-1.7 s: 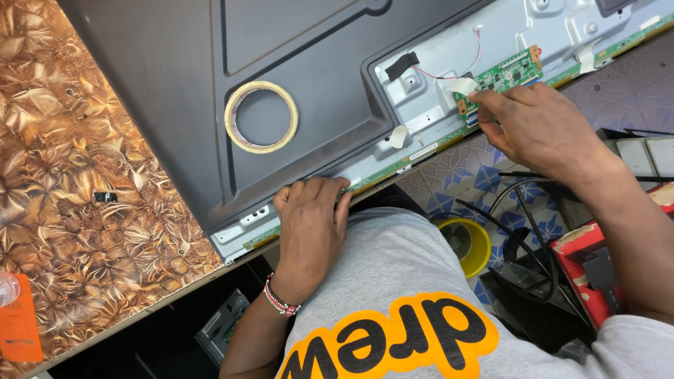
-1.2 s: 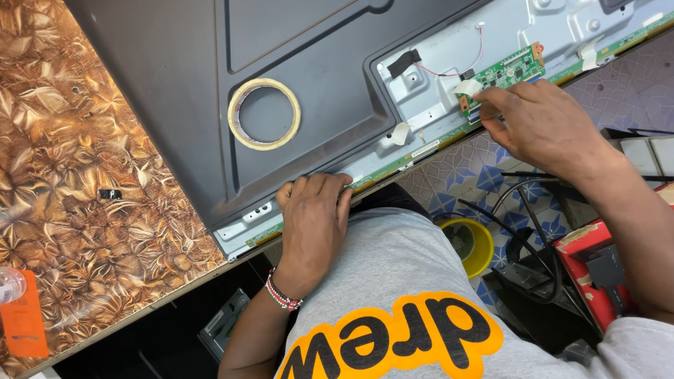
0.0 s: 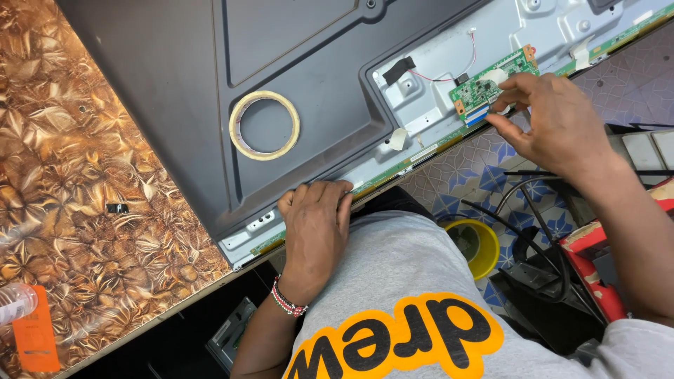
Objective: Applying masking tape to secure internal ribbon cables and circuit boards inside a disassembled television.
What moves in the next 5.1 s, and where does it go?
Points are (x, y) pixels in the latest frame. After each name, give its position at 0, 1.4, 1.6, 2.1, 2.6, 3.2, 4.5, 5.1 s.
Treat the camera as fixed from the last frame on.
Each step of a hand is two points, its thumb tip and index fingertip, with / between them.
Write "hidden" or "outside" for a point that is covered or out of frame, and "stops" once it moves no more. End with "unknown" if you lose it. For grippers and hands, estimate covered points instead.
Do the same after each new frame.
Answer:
small piece of masking tape: (495, 77) (471, 90) (461, 89) (415, 123) (353, 157) (370, 153) (482, 86) (461, 93)
long narrow green circuit board: (373, 183) (374, 182) (376, 181) (370, 184) (358, 192) (353, 186) (377, 189) (374, 186)
left hand: (348, 197)/(350, 189) (347, 202)/(349, 189) (343, 202)/(349, 190) (338, 206)/(342, 190) (334, 201)/(333, 196) (333, 199)/(331, 197) (341, 199)/(338, 195) (340, 197)/(339, 193)
right hand: (487, 122)/(502, 91) (480, 135)/(479, 100) (472, 137)/(468, 98) (425, 164)/(422, 133) (375, 189)/(361, 163) (388, 189)/(377, 161) (492, 130)/(496, 94) (483, 132)/(469, 102)

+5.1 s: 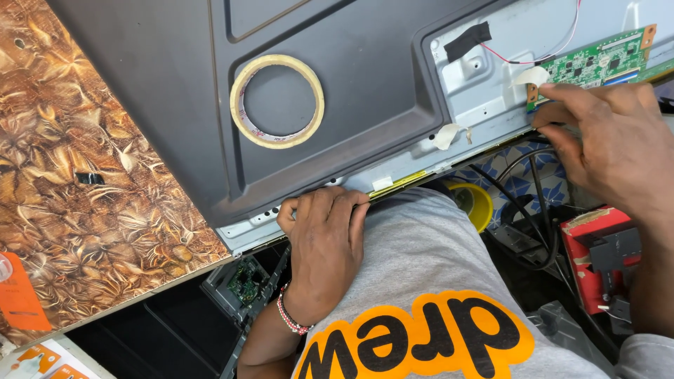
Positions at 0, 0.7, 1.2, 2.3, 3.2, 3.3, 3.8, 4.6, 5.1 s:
small piece of masking tape: (532, 76) (537, 94) (529, 138) (488, 162) (525, 129) (520, 136) (497, 136) (499, 136) (505, 124)
long narrow green circuit board: (404, 186) (414, 184) (404, 190) (417, 193) (439, 179) (439, 178) (432, 172) (429, 159) (426, 162)
left hand: (365, 203)/(364, 198) (367, 212)/(364, 205) (382, 212)/(374, 195) (505, 182)/(479, 162) (491, 160)/(483, 140) (493, 158)/(486, 138) (486, 141)/(485, 128) (504, 128)/(483, 123) (480, 128)/(477, 122)
right hand: (545, 132)/(540, 90) (539, 144)/(548, 101) (548, 146)/(558, 138) (520, 172)/(509, 158) (535, 123)/(540, 112) (528, 131)/(541, 117) (519, 133)/(519, 127) (544, 139)/(513, 125) (539, 123)/(520, 107)

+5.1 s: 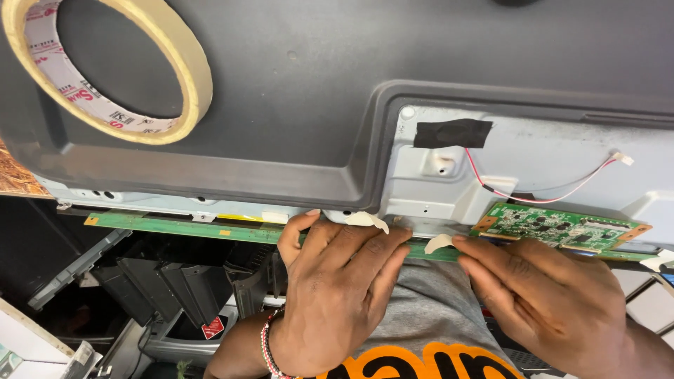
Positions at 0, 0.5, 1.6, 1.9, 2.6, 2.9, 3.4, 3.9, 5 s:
small piece of masking tape: (438, 242) (428, 246) (427, 238) (427, 239) (424, 240) (423, 240) (429, 238) (432, 240) (437, 255)
long narrow green circuit board: (329, 239) (327, 239) (330, 241) (330, 240) (329, 241) (328, 241) (330, 240) (328, 241) (324, 263)
left hand: (404, 244)/(407, 232) (415, 260)/(407, 236) (408, 242)/(406, 248) (405, 241)/(404, 251) (391, 240)/(392, 260) (390, 241)/(396, 254) (389, 243)/(395, 254) (384, 245)/(399, 258) (418, 275)/(421, 268)
right hand: (469, 265)/(463, 238) (457, 275)/(448, 244) (456, 264)/(446, 240) (455, 272)/(444, 245) (440, 274)/(442, 240) (437, 274)/(439, 241) (467, 269)/(447, 242) (446, 261)/(456, 244) (455, 271)/(459, 258)

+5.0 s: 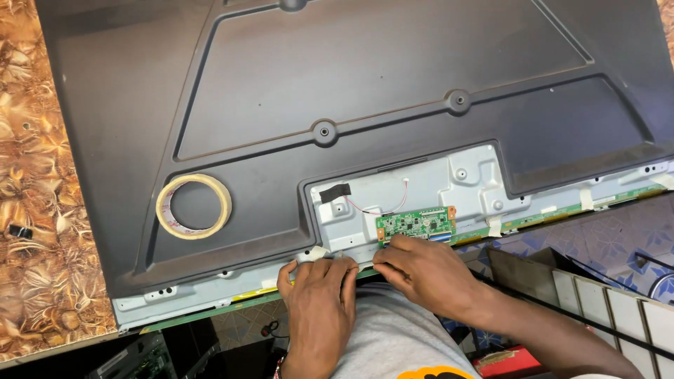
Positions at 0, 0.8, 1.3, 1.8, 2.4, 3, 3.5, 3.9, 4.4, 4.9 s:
long narrow green circuit board: (300, 288) (303, 281) (301, 279) (300, 279) (300, 280) (299, 280) (298, 282) (298, 282) (294, 272) (293, 271)
left hand: (352, 271)/(355, 271) (337, 262)/(341, 271) (336, 256)/(341, 266) (334, 253)/(335, 269) (335, 252)/(337, 267) (338, 252)/(338, 266) (320, 271)/(335, 257) (322, 270)/(333, 256) (321, 274)/(333, 259) (326, 277)/(335, 264)
right hand: (378, 269)/(379, 264) (376, 266)/(370, 257) (376, 267)/(375, 258) (378, 272)/(371, 255) (389, 269)/(372, 262) (377, 285)/(367, 263) (369, 293)/(363, 262) (369, 289)/(362, 261) (385, 289)/(372, 258) (382, 290)/(366, 257)

